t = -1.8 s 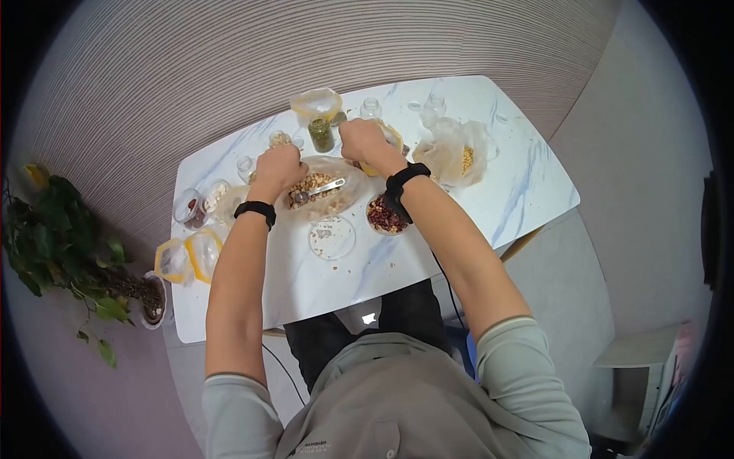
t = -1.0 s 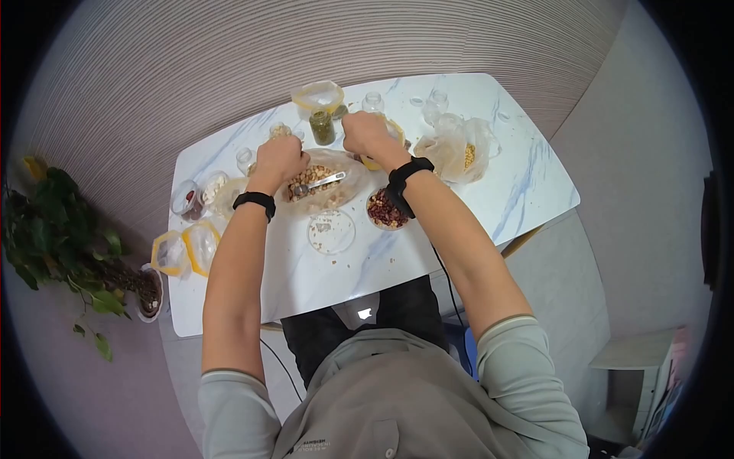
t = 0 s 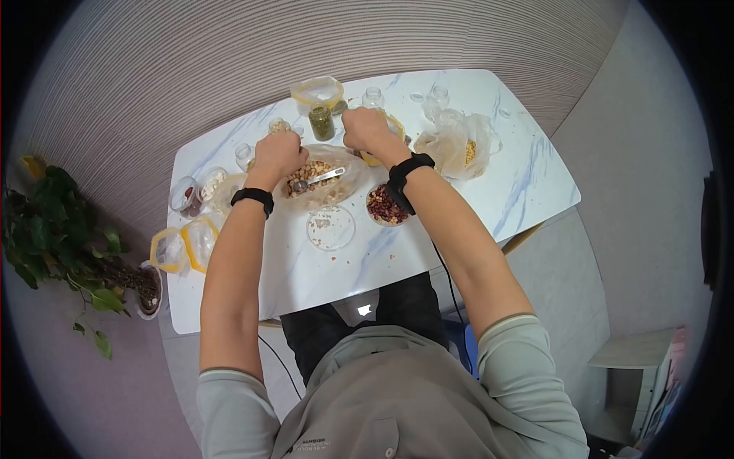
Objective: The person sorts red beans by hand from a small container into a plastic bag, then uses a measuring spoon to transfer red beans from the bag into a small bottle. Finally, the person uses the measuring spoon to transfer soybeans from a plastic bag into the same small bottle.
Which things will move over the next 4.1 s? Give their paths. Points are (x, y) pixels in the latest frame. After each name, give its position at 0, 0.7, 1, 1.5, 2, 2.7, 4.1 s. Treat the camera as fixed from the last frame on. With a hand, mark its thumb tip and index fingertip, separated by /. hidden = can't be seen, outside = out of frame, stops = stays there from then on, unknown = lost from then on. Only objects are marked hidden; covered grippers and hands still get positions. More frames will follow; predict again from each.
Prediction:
left hand: (300, 152)/(292, 152) (299, 151)/(291, 153) (299, 150)/(293, 151) (300, 150)/(291, 151) (300, 150)/(292, 150) (322, 177)/(307, 184) (365, 225)/(364, 213)
right hand: (353, 135)/(352, 130) (352, 134)/(353, 130) (351, 134)/(352, 130) (353, 136)/(351, 128) (354, 134)/(352, 128) (375, 155)/(376, 149) (387, 227)/(382, 204)

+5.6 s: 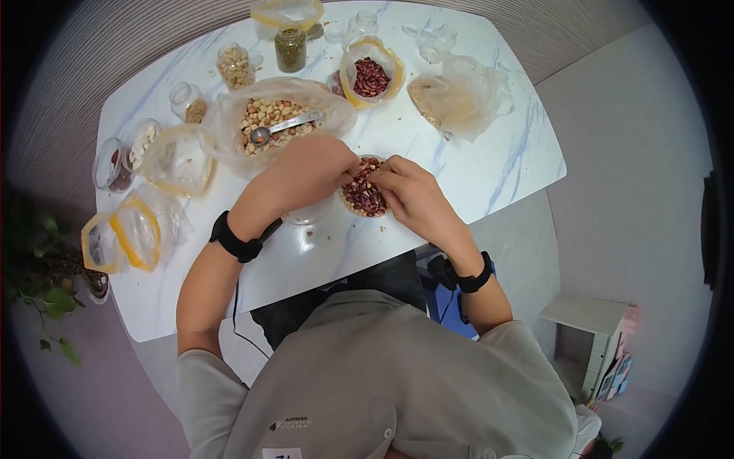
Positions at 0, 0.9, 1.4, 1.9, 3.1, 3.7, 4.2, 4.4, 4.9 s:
handful of red beans: hidden hidden hidden hidden (381, 175) (382, 76) hidden hidden hidden
left hand: (342, 179)/(344, 175) (356, 197)/(358, 196) (355, 185)/(349, 184) (357, 186)/(347, 186) (378, 171)/(388, 158) (351, 164)/(353, 158) (338, 181)/(342, 169) (347, 181)/(347, 170) (345, 178)/(340, 172)
right hand: (385, 192)/(374, 181) (404, 172)/(399, 167) (394, 186)/(396, 181) (379, 192)/(387, 189) (397, 144)/(371, 154) (398, 44)/(387, 49) (388, 170)/(380, 159) (375, 181)/(366, 165) (375, 176)/(370, 168)

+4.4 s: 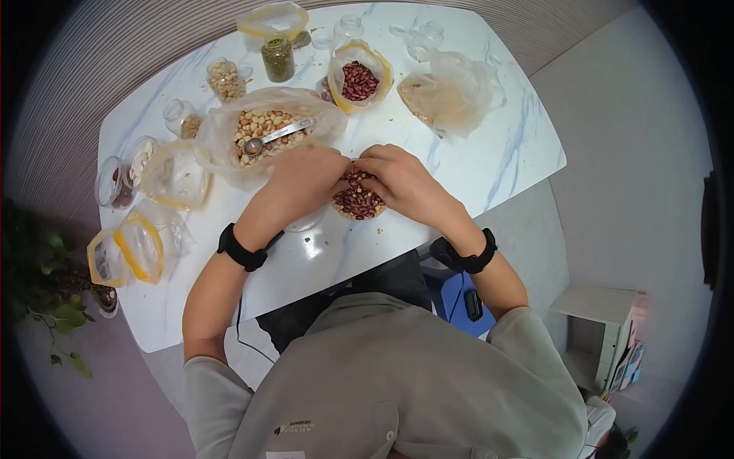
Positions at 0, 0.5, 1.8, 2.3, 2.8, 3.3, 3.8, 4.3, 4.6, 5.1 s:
handful of red beans: hidden hidden hidden (396, 151) hidden hidden hidden (376, 172) (344, 183) (359, 172)
left hand: (340, 186)/(340, 174) (338, 183)/(333, 177) (340, 183)/(338, 178) (349, 137)/(367, 131) (329, 180)/(333, 175) (332, 192)/(330, 190) (326, 180)/(324, 176) (337, 136)/(336, 148) (333, 109)/(351, 131) (334, 103)/(357, 123)
right hand: (368, 184)/(358, 168) (368, 179)/(362, 171) (362, 180)/(364, 175) (392, 131)/(375, 130) (363, 179)/(360, 174) (371, 165)/(362, 175) (353, 192)/(348, 186) (379, 156)/(368, 163) (359, 145)/(331, 151) (375, 139)/(335, 146)

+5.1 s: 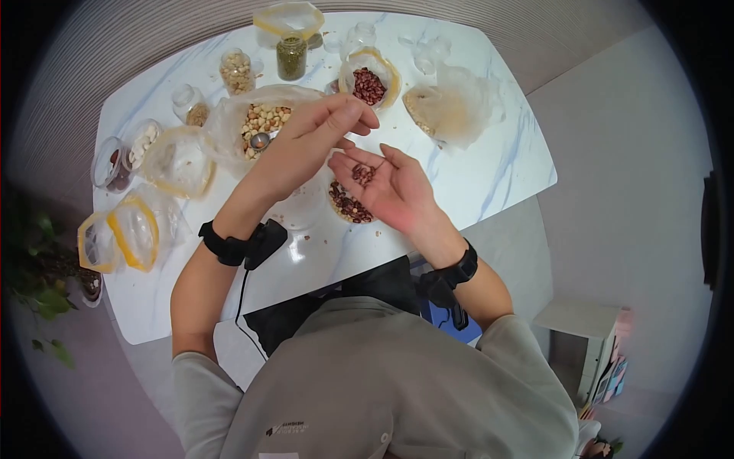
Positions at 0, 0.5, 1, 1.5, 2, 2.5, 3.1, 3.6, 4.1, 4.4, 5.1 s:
left hand: (355, 103)/(372, 125) (347, 121)/(345, 133) (324, 208)/(329, 191) (332, 201)/(328, 189) (343, 192)/(339, 186) (341, 180)/(334, 183) (332, 180)/(326, 181) (334, 188)/(328, 188) (339, 184)/(334, 186) (335, 178)/(330, 178) (332, 166)/(327, 163)
right hand: (382, 144)/(343, 147) (411, 52)/(394, 49) (384, 193)/(373, 175) (379, 194)/(369, 178) (369, 199)/(362, 183) (364, 196)/(357, 186) (348, 201)/(343, 191) (365, 185)/(369, 181) (360, 201)/(351, 196) (360, 198)/(351, 191) (359, 183)/(348, 177)

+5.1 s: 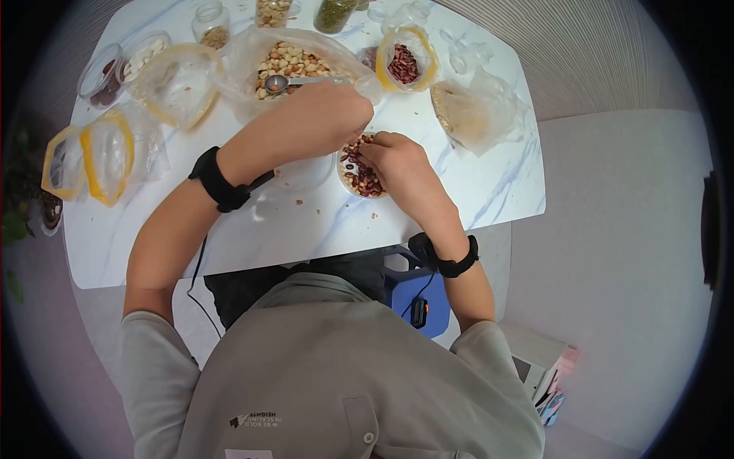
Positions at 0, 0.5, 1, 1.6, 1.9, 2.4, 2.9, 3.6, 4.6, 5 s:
handful of red beans: hidden hidden (389, 148) (424, 100) hidden hidden hidden hidden hidden hidden
left hand: (350, 132)/(345, 127) (352, 131)/(346, 128) (384, 129)/(383, 125) (372, 118)/(374, 113) (357, 137)/(359, 132) (350, 156)/(355, 147) (356, 156)/(350, 152) (342, 150)/(345, 145) (390, 141)/(400, 138) (349, 143)/(359, 137)
right hand: (372, 158)/(362, 149) (375, 151)/(374, 151) (412, 132)/(386, 131) (447, 87)/(411, 80) (439, 92)/(431, 80) (383, 156)/(378, 140) (389, 154)/(383, 143) (361, 171)/(357, 156) (410, 136)/(386, 132) (401, 145)/(390, 142)

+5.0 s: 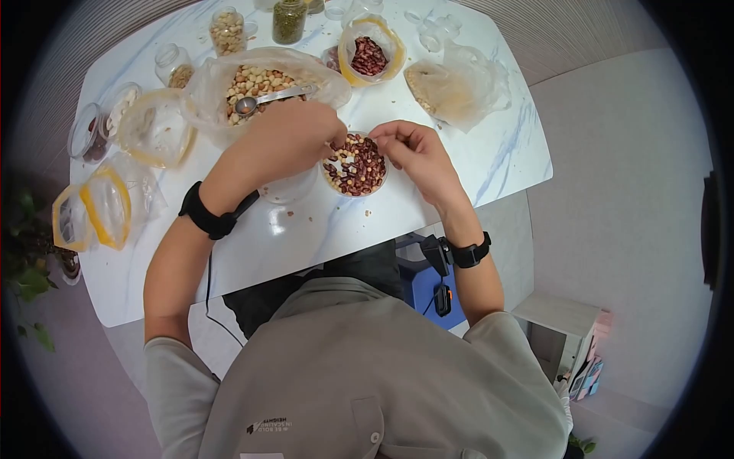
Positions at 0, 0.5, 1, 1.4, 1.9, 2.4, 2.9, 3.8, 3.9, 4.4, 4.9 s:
handful of red beans: (379, 152) (388, 151) (396, 150) (393, 151) (390, 151) (386, 152) (372, 153) hidden hidden hidden hidden
left hand: (325, 147)/(334, 140) (334, 154)/(331, 151) (341, 153)/(335, 150) (337, 161)/(334, 158) (336, 161)/(329, 161) (344, 132)/(341, 129) (345, 109)/(343, 106) (325, 170)/(335, 159) (328, 170)/(336, 160) (333, 174)/(337, 170) (340, 173)/(335, 170)
right hand: (377, 138)/(368, 137) (360, 154)/(366, 149) (394, 135)/(381, 147) (363, 164)/(364, 159) (358, 164)/(360, 160) (405, 120)/(367, 125) (393, 122)/(354, 125) (375, 168)/(366, 154) (371, 169)/(363, 154) (370, 169)/(359, 160) (369, 165)/(363, 155)

